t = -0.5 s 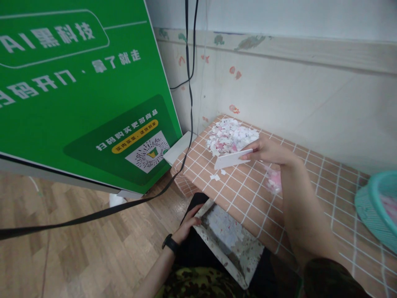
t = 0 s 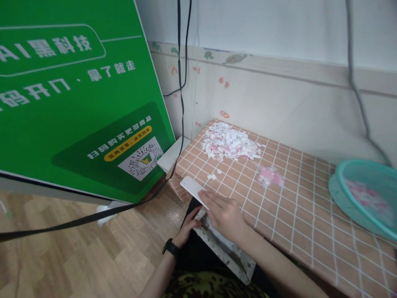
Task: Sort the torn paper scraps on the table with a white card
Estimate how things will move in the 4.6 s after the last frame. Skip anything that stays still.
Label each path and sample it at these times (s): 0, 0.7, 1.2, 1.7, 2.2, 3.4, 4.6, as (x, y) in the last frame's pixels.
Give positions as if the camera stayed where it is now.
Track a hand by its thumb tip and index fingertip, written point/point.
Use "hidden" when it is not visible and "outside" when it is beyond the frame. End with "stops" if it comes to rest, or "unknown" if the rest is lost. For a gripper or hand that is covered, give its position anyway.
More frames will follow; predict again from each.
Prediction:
white card: (195, 190) (229, 178) (216, 203) (234, 172) (234, 161) (236, 156) (233, 155)
speckled rectangular tray: (225, 246) (209, 223) (204, 222) (203, 221) (222, 235) (224, 232) (224, 233)
left hand: (198, 223)/(204, 207) (181, 214)/(186, 213) (176, 210)/(180, 209) (174, 214)/(180, 205) (192, 229)/(197, 209) (195, 226)/(201, 205) (196, 226)/(202, 206)
right hand: (210, 207)/(197, 194) (236, 186)/(228, 180) (230, 209)/(217, 201) (242, 181)/(238, 176) (241, 166)/(237, 165) (242, 156)/(240, 157) (239, 155)/(240, 158)

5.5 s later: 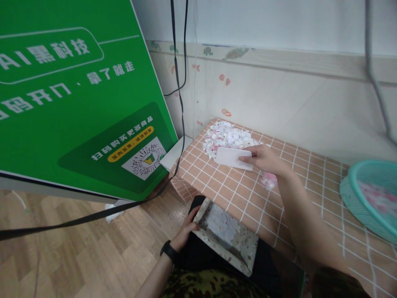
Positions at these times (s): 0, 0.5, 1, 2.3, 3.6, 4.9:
white card: (234, 158) (235, 157) (234, 158) (225, 160) stops
speckled rectangular tray: (225, 235) (225, 235) (225, 235) (226, 235) (225, 235) (211, 230)
left hand: (196, 228)/(202, 207) (196, 228)/(203, 207) (196, 228)/(203, 207) (196, 228)/(203, 207) (196, 228)/(203, 207) (179, 226)/(185, 205)
right hand: (241, 158)/(241, 160) (241, 157)/(242, 160) (240, 159)/(239, 159) (232, 161)/(231, 163) (234, 159)/(237, 162) (234, 154)/(233, 149)

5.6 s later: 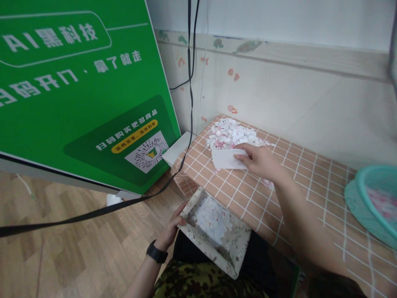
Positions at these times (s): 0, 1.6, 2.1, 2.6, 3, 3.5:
white card: (230, 159) (256, 163) (249, 193) (238, 192) (234, 211) (219, 163)
speckled rectangular tray: (214, 230) (219, 231) (214, 223) (209, 219) stops
small bunch of white paper scraps: hidden (236, 169) (229, 180) (228, 194) hidden hidden
left hand: (183, 222)/(191, 201) (190, 221)/(196, 204) (187, 216)/(192, 202) (182, 212)/(187, 207) (183, 212)/(186, 211) (180, 212)/(184, 211)
right hand: (239, 155)/(234, 150) (269, 165)/(266, 159) (266, 205)/(254, 195) (255, 207)/(242, 196) (250, 223)/(237, 209) (227, 169)/(219, 164)

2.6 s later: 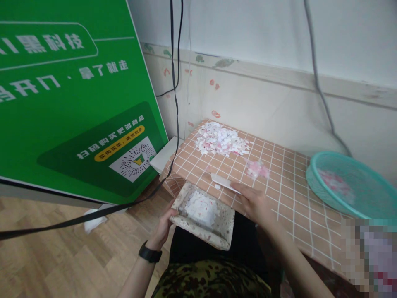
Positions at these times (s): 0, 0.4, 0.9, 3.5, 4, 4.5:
white card: (226, 184) (225, 200) (208, 161) (273, 163) (259, 169) (284, 164)
speckled rectangular tray: (203, 214) (204, 215) (202, 216) (216, 222) stops
left hand: (177, 211)/(181, 207) (177, 212)/(180, 210) (175, 212)/(178, 210) (193, 220)/(195, 202) stops
right hand: (241, 195)/(230, 186) (238, 207)/(227, 197) (216, 165)/(208, 161) (284, 168)/(278, 165) (265, 173)/(261, 173) (291, 170)/(286, 171)

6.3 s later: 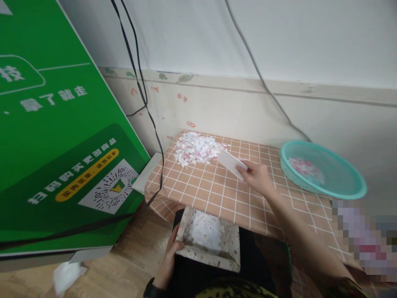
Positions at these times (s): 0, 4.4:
white card: (233, 165) (219, 164)
right hand: (240, 166)/(236, 163) (227, 165)/(220, 161)

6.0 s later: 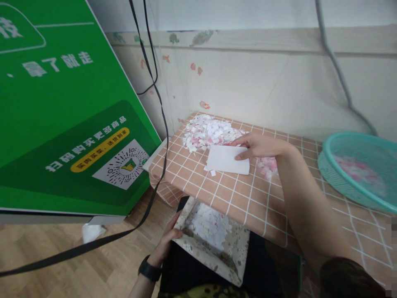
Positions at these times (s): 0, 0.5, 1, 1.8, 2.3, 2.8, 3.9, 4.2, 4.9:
white card: (228, 159) (226, 156) (231, 160) (233, 157) (235, 159) (238, 159) (229, 161) (228, 158) (224, 170)
small bunch of white paper scraps: (210, 171) (206, 169) (206, 169) (206, 169) (206, 169) (206, 169) (206, 169) (206, 169) (199, 180)
right hand: (239, 160)/(226, 153) (236, 157)/(226, 153) (242, 159)/(228, 153) (244, 157)/(232, 152) (246, 159)/(231, 152) (248, 159)/(234, 155) (239, 162)/(225, 158) (239, 160)/(223, 155) (234, 167)/(222, 167)

